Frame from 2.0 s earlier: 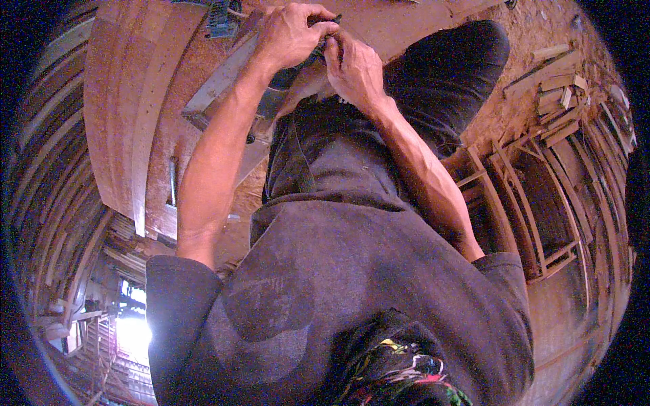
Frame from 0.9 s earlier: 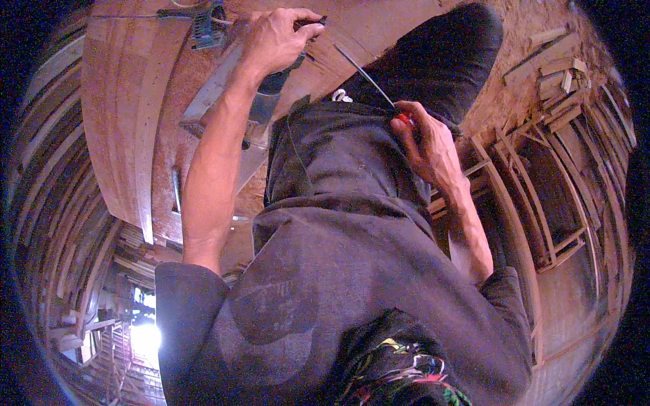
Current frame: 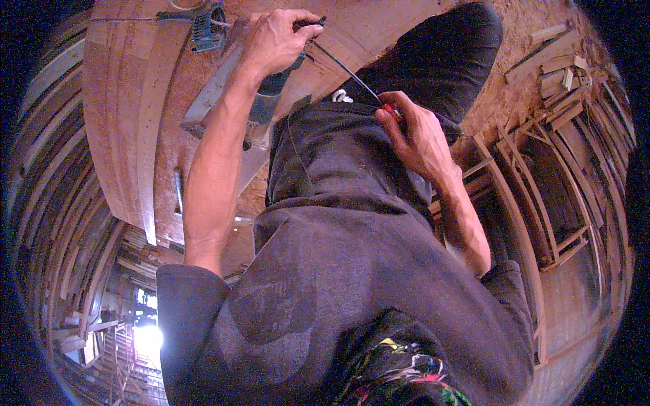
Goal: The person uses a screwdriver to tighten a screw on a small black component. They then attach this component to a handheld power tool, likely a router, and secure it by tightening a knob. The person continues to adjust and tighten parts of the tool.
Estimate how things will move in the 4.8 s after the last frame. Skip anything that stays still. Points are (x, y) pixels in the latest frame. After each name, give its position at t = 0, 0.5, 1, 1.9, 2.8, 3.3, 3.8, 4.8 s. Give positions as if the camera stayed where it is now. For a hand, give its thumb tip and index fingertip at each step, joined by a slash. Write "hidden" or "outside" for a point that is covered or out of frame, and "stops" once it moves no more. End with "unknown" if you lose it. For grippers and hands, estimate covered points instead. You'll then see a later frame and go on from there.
red and black handled screwdriver: (376, 96) (377, 96) (373, 95) (371, 97) (380, 93) (336, 27) (336, 26) (349, 33)
small black switch component: (314, 24) (311, 25) (307, 25) (302, 27) (300, 26) (301, 29) (305, 27) (307, 28)
left hand: (321, 28)/(314, 19) (318, 28)/(311, 19) (316, 28)/(306, 21) (309, 29)/(301, 20) (306, 26)/(298, 21) (308, 23)/(300, 20) (311, 22)/(300, 20) (315, 23)/(305, 21)
right hand: (381, 116)/(385, 99) (390, 120)/(401, 101) (400, 114)/(400, 108) (389, 120)/(394, 115) (404, 110)/(392, 113) (306, 46)/(325, 41) (307, 40)/(322, 37) (314, 38)/(321, 38)

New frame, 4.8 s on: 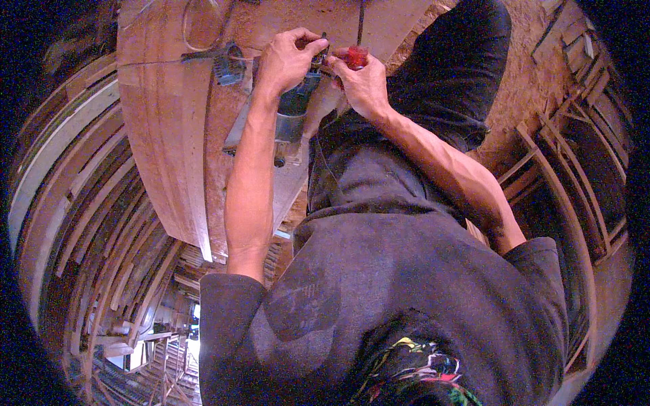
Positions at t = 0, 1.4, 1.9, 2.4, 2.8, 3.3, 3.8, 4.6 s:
red and black handled screwdriver: (359, 46) (357, 46) (361, 48) (398, 103) (396, 103) (394, 103) (393, 101) (392, 94)
small black switch component: (319, 49) (313, 47) (311, 48) (310, 47) (311, 48) (310, 50) (308, 50) (303, 48)
left hand: (324, 43)/(316, 42) (320, 59)/(318, 40) (317, 59)/(315, 40) (318, 59)/(315, 40) (318, 60)/(315, 41) (319, 61)/(316, 41) (314, 62)/(310, 44) (310, 61)/(312, 49)
right hand: (327, 58)/(334, 55) (329, 63)/(330, 62) (346, 73)/(354, 66) (422, 134)/(417, 103) (418, 134)/(414, 103) (420, 137)/(417, 103) (417, 135)/(427, 109) (425, 117)/(430, 104)

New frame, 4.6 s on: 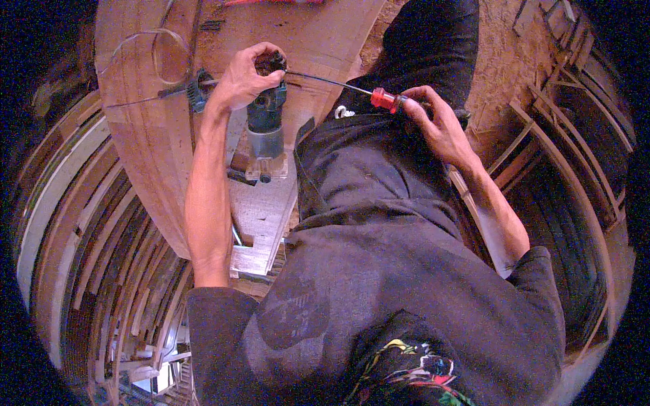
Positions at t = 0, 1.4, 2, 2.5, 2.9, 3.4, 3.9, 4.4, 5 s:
red and black handled screwdriver: (366, 92) (362, 88) (361, 86) (364, 79) (362, 82) outside outside stops
small black switch component: (271, 63) (266, 64) (266, 59) (268, 58) (269, 58) (286, 64) stops
left hand: (281, 74)/(281, 62) (279, 74)/(277, 62) (277, 70)/(275, 58) (274, 67)/(277, 61) (276, 70)/(279, 62) (264, 57)/(253, 41) (241, 116)/(234, 112) (286, 119)/(248, 110) (245, 102)/(236, 101)
right hand: (402, 110)/(406, 96) (398, 106)/(402, 91) (391, 104)/(399, 84) (395, 99)/(400, 75) (392, 96)/(397, 87) outside outside outside outside

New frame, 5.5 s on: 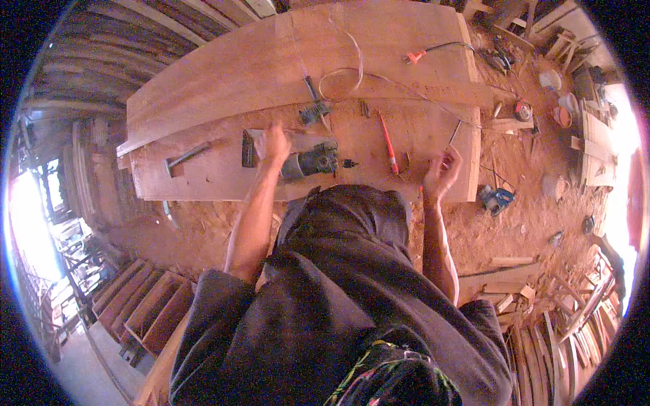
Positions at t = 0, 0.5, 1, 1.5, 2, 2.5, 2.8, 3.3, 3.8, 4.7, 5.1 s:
small black switch component: (349, 163) (349, 163) (345, 161) (341, 159) (314, 140) (310, 153) (322, 142) (338, 144) (344, 146) (347, 152) (347, 152)
teal and silver trim router body: (310, 162) (315, 160) (316, 160) (304, 162) (292, 153) (293, 162) (301, 153) (311, 153) (318, 156) (318, 164) (318, 164)
teal vented router end cap: (315, 113) (315, 113) (315, 113) (321, 112) (292, 124) (292, 130) (302, 117) (321, 111) (326, 115) (319, 114) (316, 112)
black rubber cord sleeve: (312, 88) (312, 88) (312, 88) (312, 88) (292, 59) (292, 72) (304, 67) (321, 72) (325, 73) (326, 77) (327, 72)
left hand: (287, 133)/(281, 120) (326, 171)/(319, 141) (323, 169)/(319, 138) (315, 170)/(307, 140) (311, 154)/(303, 129) (315, 171)/(307, 139) (317, 168)/(309, 132) (321, 166)/(315, 140) (324, 170)/(313, 143) (330, 116)/(322, 114) (332, 114)/(323, 111)
right hand: (437, 154)/(446, 147) (373, 166)/(377, 157) (303, 111)/(337, 85) (309, 108)/(323, 102) (297, 111)/(295, 108) (292, 123)/(296, 117) (301, 109)/(304, 109) (309, 113)/(321, 104) (320, 123)/(337, 107) (334, 123)/(333, 109) (316, 70)/(325, 70)

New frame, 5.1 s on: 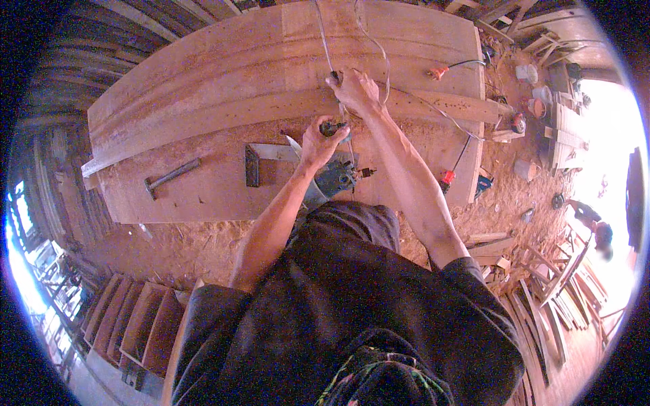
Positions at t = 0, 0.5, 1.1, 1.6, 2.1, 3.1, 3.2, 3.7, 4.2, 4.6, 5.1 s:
teal vented router end cap: (331, 128) (337, 142) (337, 142) (337, 142) (337, 142) (337, 142) (337, 142) (337, 142) (361, 152) (358, 160) (352, 157)
black rubber cord sleeve: (336, 78) (334, 80) (328, 95) (327, 107) (320, 114) (348, 125) (348, 126) (370, 132) (377, 140) stops
pale power cord: (374, 85) (370, 87) (369, 85) (370, 89) (369, 89) (380, 90) (381, 90) (365, 95) stops
left hand: (348, 130)/(332, 122) (343, 88)/(337, 88) (337, 98)/(333, 99) (338, 110)/(331, 113) (338, 120)/(322, 117) (365, 134)/(348, 131) (364, 135)/(348, 132) (376, 140)/(365, 134) (356, 143)/(353, 133) (358, 172)/(363, 141) (354, 170)/(356, 147)
right hand: (330, 79)/(337, 77) (328, 74)/(332, 69) (324, 71)/(326, 73) (318, 65)/(323, 68) (304, 101)/(313, 100) (332, 81)/(336, 83) (331, 80)/(335, 82) (365, 92)/(365, 97) (346, 160)/(363, 136) (360, 163)/(363, 150) (363, 136)/(366, 134)

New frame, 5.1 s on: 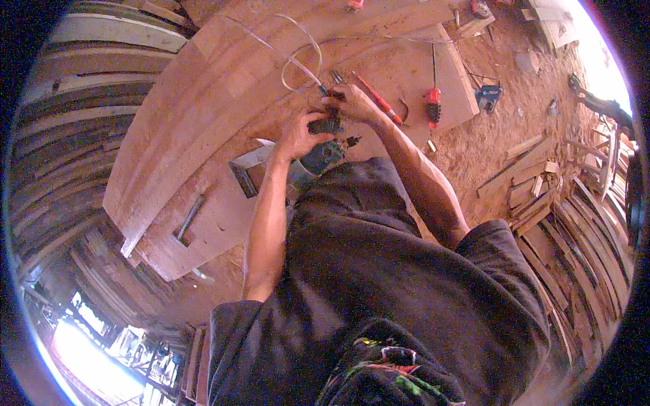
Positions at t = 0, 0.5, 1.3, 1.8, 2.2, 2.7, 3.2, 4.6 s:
teal vented router end cap: (324, 125) (326, 122) (326, 124) (328, 122) (321, 110) (316, 102) (323, 103) (329, 102)
black rubber cord sleeve: (329, 96) (337, 94) (337, 94) (333, 96) (327, 97) (332, 111) (339, 110) (341, 123)
left hand: (333, 136)/(326, 114) (333, 132)/(326, 115) (331, 138)/(327, 123) (335, 135)/(326, 119) (328, 121)/(319, 108) (322, 103)/(313, 93) (316, 75)/(312, 82) (326, 86)/(322, 85)
right hand: (323, 101)/(329, 98) (331, 97)/(333, 103) (344, 102)/(337, 96) (335, 108)/(340, 100) (326, 91)/(332, 95) (328, 116)/(336, 118) (330, 110)/(336, 107) (347, 108)/(355, 112)

